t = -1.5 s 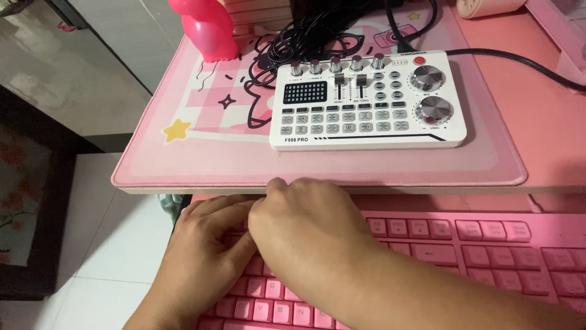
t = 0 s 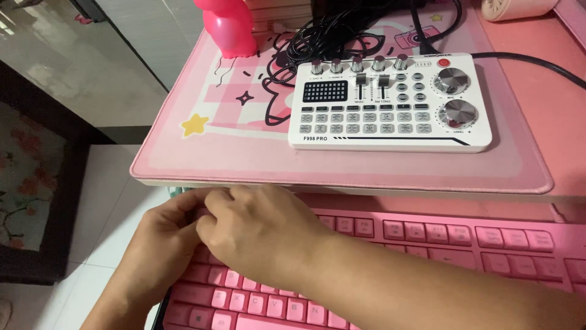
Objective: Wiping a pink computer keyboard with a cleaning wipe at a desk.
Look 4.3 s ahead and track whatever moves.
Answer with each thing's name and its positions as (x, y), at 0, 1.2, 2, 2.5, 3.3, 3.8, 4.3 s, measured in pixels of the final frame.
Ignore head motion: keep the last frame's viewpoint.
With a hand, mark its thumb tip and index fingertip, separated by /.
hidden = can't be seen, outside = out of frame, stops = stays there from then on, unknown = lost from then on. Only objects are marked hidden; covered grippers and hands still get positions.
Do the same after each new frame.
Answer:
left hand: (215, 216)/(224, 197) (191, 214)/(208, 192) (194, 215)/(211, 193) (196, 213)/(213, 192) (214, 215)/(221, 194) (212, 211)/(220, 194) (206, 218)/(217, 197)
right hand: (222, 232)/(229, 231) (210, 237)/(212, 234) (252, 241)/(252, 239) (233, 241)/(232, 237) (248, 238)/(246, 232) (231, 232)/(229, 223) (218, 230)/(218, 225)

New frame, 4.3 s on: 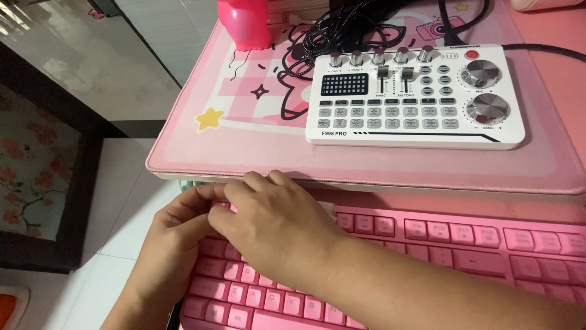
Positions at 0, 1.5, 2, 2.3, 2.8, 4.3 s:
white cleaning wipe: (327, 209) (257, 233) hidden hidden hidden (253, 229)
left hand: (220, 215)/(231, 193) (226, 224)/(229, 215) (216, 215)/(232, 202) (205, 212)/(228, 196) (206, 210)/(226, 193) (227, 216)/(232, 197)
right hand: (233, 228)/(233, 223) (283, 237)/(273, 239) (249, 236)/(243, 237) (232, 230)/(224, 231) (227, 234)/(225, 230) (284, 248)/(273, 246)

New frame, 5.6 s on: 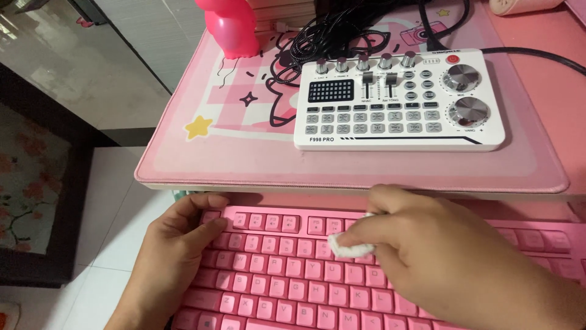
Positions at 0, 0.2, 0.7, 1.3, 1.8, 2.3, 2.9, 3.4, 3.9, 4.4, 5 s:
white cleaning wipe: (350, 246) (312, 243) (374, 244) (294, 219) (299, 221) (254, 218) (239, 204) (242, 214) (335, 222) (354, 222) (369, 251)
left hand: (223, 220)/(228, 208) (225, 217)/(228, 208) (237, 220)/(239, 214) (244, 220)/(246, 214) (243, 223)/(244, 216) (240, 225)/(243, 211) (223, 217)/(237, 209) (230, 218)/(240, 210) (239, 227)/(244, 214) stops
right hand: (375, 250)/(341, 245) (341, 249)/(313, 245) (403, 237)/(367, 238) (328, 226)/(300, 215) (329, 225)/(314, 224) (278, 220)/(264, 214) (248, 226)/(243, 224) (263, 221)/(256, 218) (372, 235)/(334, 218) (401, 241)/(360, 219) (417, 277)/(390, 260)

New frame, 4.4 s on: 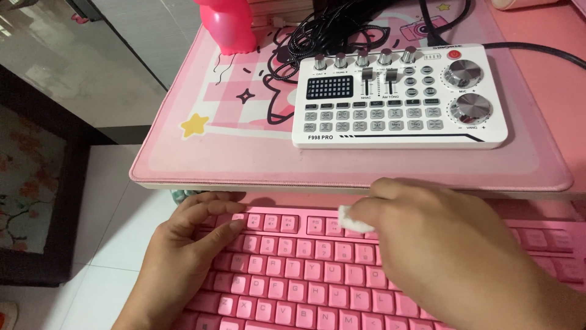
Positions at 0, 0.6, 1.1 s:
white cleaning wipe: (353, 220) (368, 249) (277, 280)
left hand: (242, 220)/(244, 210) (239, 222)/(243, 210) (247, 234)/(250, 209)
right hand: (401, 239)/(359, 217) (416, 274)/(389, 258) (306, 309)/(290, 278)

